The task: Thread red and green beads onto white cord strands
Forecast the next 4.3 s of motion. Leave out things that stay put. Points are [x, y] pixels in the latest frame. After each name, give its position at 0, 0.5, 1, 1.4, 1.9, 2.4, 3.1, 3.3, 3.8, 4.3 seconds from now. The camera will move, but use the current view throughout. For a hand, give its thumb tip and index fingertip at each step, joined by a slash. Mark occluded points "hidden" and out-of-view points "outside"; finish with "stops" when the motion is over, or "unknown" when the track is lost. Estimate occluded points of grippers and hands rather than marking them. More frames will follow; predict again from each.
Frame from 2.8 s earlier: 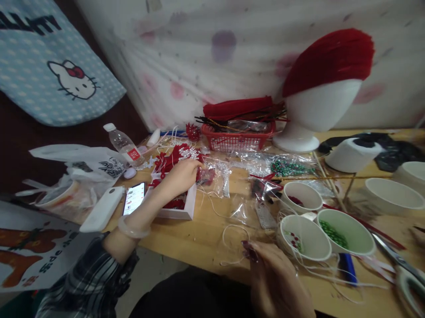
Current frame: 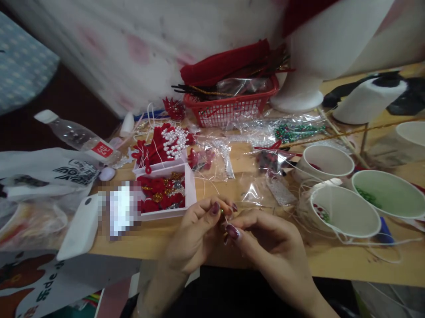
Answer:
white cord strand: [216, 192] [217, 189] [219, 194] [216, 201] [211, 202] [209, 193] [213, 195] [212, 194] [220, 203] [226, 204]
left hand: [227, 205]/[227, 213] [229, 202]/[229, 211] [231, 214]/[236, 214] [231, 221]/[235, 214] [232, 234]/[240, 223] [233, 225]/[237, 213] [236, 225]/[236, 222] [236, 224]/[237, 221] [233, 218]/[235, 220] [233, 217]/[233, 219]
right hand: [229, 227]/[226, 234] [228, 218]/[228, 227] [233, 222]/[225, 224] [233, 223]/[221, 218] [232, 232]/[224, 226] [234, 228]/[228, 223] [235, 229]/[229, 224] [237, 230]/[230, 227] [235, 227]/[226, 226] [238, 230]/[225, 225]

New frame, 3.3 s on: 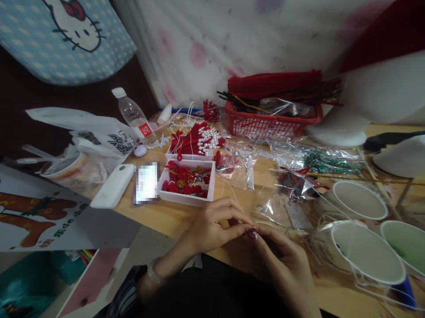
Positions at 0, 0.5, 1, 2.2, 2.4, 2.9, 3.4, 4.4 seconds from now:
white cord strand: [234, 195] [241, 206] [247, 208] [249, 210] [237, 218] [236, 206] stops
left hand: [253, 227]/[254, 226] [251, 222]/[252, 225] [251, 222]/[249, 223] [241, 223]/[246, 228] [214, 203]/[223, 209] [236, 220]/[241, 223] [138, 188]/[134, 175] [120, 203]/[123, 191]
right hand: [251, 234]/[244, 230] [250, 231]/[241, 227] [253, 233]/[243, 225] [251, 233]/[243, 227] [256, 230]/[250, 226] [238, 230]/[233, 222] [253, 225]/[250, 226] [243, 230]/[241, 228]

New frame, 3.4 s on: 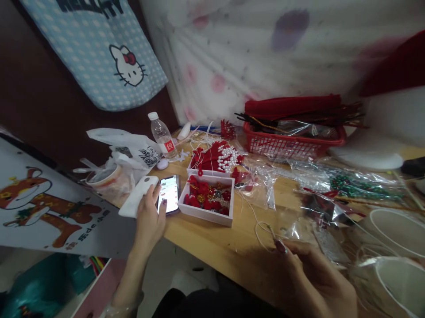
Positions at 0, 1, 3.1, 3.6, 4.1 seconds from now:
left hand: [162, 200]/[158, 186] [146, 212]/[149, 201] [159, 199]/[159, 186] [153, 202]/[155, 188] [271, 265]/[274, 250]
right hand: [280, 249]/[275, 250] [268, 253]/[265, 251] unknown

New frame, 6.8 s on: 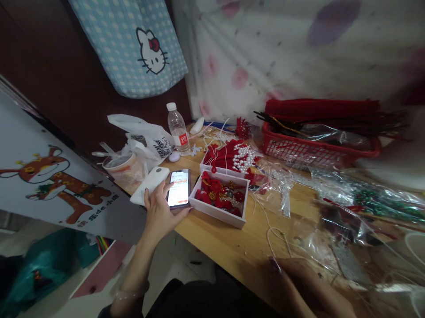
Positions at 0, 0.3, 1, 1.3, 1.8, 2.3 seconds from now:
left hand: [186, 205]/[171, 183] [186, 205]/[171, 182] [280, 263]/[270, 261] [273, 260]/[263, 269] [277, 258]/[265, 269] [280, 257]/[271, 267]

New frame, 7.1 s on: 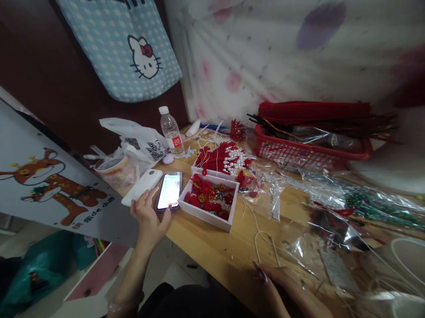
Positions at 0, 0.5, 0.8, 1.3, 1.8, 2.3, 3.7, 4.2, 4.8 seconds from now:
white cord strand: hidden hidden hidden [270, 244] [302, 290] hidden [321, 241] [314, 234] outside
left hand: [167, 205]/[158, 188] [167, 206]/[156, 190] [165, 208]/[150, 193] [247, 246]/[255, 239] [268, 244]/[271, 236] [302, 250]/[292, 261] [399, 215]/[413, 232] [399, 233]/[405, 237] outside

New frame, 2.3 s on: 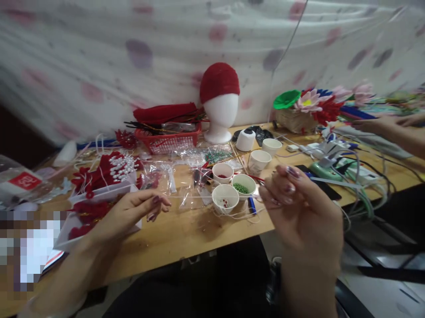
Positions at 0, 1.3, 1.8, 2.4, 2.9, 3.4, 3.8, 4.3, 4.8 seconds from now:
white cord strand: [207, 196] [201, 186] [197, 185] [211, 175] [170, 206] [171, 208] [174, 207] stops
left hand: [163, 197]/[167, 208] [219, 154]/[226, 158] [224, 162]/[227, 162] [205, 137]/[201, 150] [163, 211]/[167, 215] [156, 217]/[160, 221] [158, 219]/[160, 221] [163, 223]/[163, 223] [161, 224]/[163, 222]

